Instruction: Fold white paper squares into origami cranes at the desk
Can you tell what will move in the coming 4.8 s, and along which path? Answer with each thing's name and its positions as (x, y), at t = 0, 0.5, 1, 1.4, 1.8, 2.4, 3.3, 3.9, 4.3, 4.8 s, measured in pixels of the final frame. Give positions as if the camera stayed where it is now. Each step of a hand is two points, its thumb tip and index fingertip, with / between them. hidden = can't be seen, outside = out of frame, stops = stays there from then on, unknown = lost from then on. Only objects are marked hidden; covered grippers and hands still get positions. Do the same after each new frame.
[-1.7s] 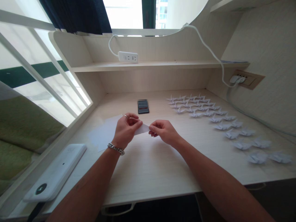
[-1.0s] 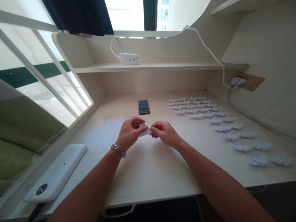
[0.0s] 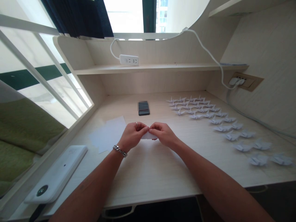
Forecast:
folded white origami paper: (148, 135) (136, 127) (143, 130) (145, 130) (151, 140) (152, 139) (150, 126) (147, 124) stops
left hand: (151, 128)/(149, 132) (138, 120)/(135, 122) (146, 123)/(143, 126) (146, 123)/(145, 126) (147, 133)/(149, 136) (147, 135)/(148, 138) (149, 126)/(147, 128) (150, 124)/(150, 124) (147, 121)/(148, 121) (147, 120)/(148, 120)
right hand: (149, 130)/(151, 133) (154, 131)/(154, 133) (153, 131)/(152, 133) (152, 127)/(153, 129) (153, 129)/(154, 133) (154, 129)/(155, 132) (150, 129)/(151, 130) (151, 127)/(149, 127) stops

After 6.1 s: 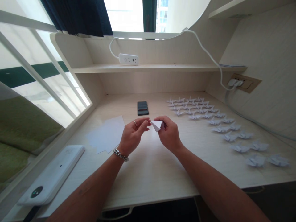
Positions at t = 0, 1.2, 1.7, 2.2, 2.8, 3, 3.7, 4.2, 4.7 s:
folded white origami paper: (157, 125) (154, 133) (153, 133) (152, 134) (153, 133) (152, 132) (149, 124) stops
left hand: (149, 123)/(151, 119) (150, 130)/(149, 127) (150, 129)/(149, 127) (150, 128)/(147, 128) (151, 130)/(148, 127) (151, 129)/(148, 127) (149, 128)/(144, 125) (150, 127)/(147, 120) (150, 127)/(148, 121)
right hand: (157, 125)/(154, 121) (149, 131)/(150, 127) (150, 131)/(150, 127) (151, 132)/(150, 128) (150, 131)/(151, 127) (151, 131)/(150, 126) (150, 126)/(153, 118) (151, 124)/(152, 119) (152, 123)/(151, 118)

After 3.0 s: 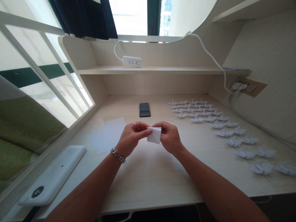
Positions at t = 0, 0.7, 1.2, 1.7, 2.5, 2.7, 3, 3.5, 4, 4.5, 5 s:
folded white origami paper: (154, 134) (151, 126) (150, 127) (150, 127) (151, 131) (151, 131) (151, 131) (152, 131) stops
left hand: (153, 131)/(150, 129) (151, 130)/(146, 127) (152, 129)/(149, 122) (152, 129)/(151, 123) (152, 129)/(152, 124) (153, 128)/(152, 126) (153, 129)/(152, 126) (154, 130)/(151, 124) (155, 131)/(150, 125) (156, 136)/(151, 128) (153, 131)/(148, 124)
right hand: (153, 133)/(152, 128) (152, 128)/(155, 120) (153, 126)/(154, 121) (154, 125)/(154, 120) (152, 126)/(152, 123) (152, 126)/(152, 124) (152, 126)/(151, 125) (153, 125)/(153, 128) (154, 124)/(155, 125) (152, 125)/(153, 125) (151, 128)/(153, 127)

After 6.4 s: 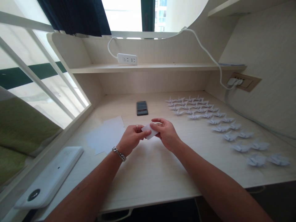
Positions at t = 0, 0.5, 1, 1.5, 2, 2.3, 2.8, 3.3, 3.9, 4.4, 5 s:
folded white origami paper: (150, 131) (146, 123) (145, 124) (147, 129) (146, 130) (146, 129) (147, 129) (147, 128) (151, 137) (151, 137) (150, 132)
left hand: (152, 131)/(148, 136) (148, 124)/(146, 128) (148, 124)/(145, 128) (149, 125)/(147, 126) (140, 118)/(138, 122) (147, 123)/(144, 126) (148, 124)/(145, 127) (147, 127)/(145, 129) (147, 132)/(147, 135) (149, 132)/(148, 136) (147, 131)/(145, 134)
right hand: (150, 124)/(153, 121) (148, 126)/(153, 121) (157, 119)/(162, 116) (147, 127)/(151, 130) (147, 128)/(151, 131) (149, 123)/(151, 131) (148, 125)/(152, 130) (150, 126)/(151, 128) (150, 130)/(150, 132) (151, 131)/(150, 134) (151, 128)/(151, 130)

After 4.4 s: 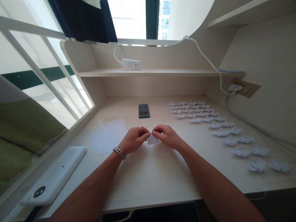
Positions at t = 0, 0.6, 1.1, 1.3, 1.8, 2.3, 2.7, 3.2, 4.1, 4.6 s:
folded white origami paper: (153, 139) (152, 134) (151, 139) (149, 137) (151, 135) (151, 132) (150, 132) (150, 133) (151, 134) (151, 136)
left hand: (151, 134)/(150, 138) (149, 133)/(148, 136) (152, 133)/(150, 136) (150, 129)/(147, 132) (149, 130)/(147, 133) (152, 135)/(148, 139) (151, 130)/(148, 131) (149, 128)/(147, 131) (151, 130)/(149, 129) (152, 134)/(151, 132)
right hand: (153, 133)/(152, 136) (154, 130)/(153, 132) (152, 133)/(152, 136) (154, 133)/(153, 135) (153, 129)/(154, 131) (152, 130)/(153, 130) (150, 133)/(152, 132) (152, 130)/(154, 130) (152, 131)/(153, 132) (151, 134)/(151, 133)

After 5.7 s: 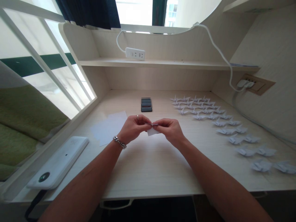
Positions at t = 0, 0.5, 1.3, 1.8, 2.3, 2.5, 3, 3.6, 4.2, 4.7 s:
left hand: (153, 127)/(152, 125) (151, 126)/(151, 124) (151, 129)/(152, 128) (150, 129)/(153, 128) (154, 124)/(153, 120) (155, 123)/(152, 120) (150, 116)/(151, 115) (155, 123)/(151, 120) (155, 123)/(151, 122) (153, 120)/(152, 118)

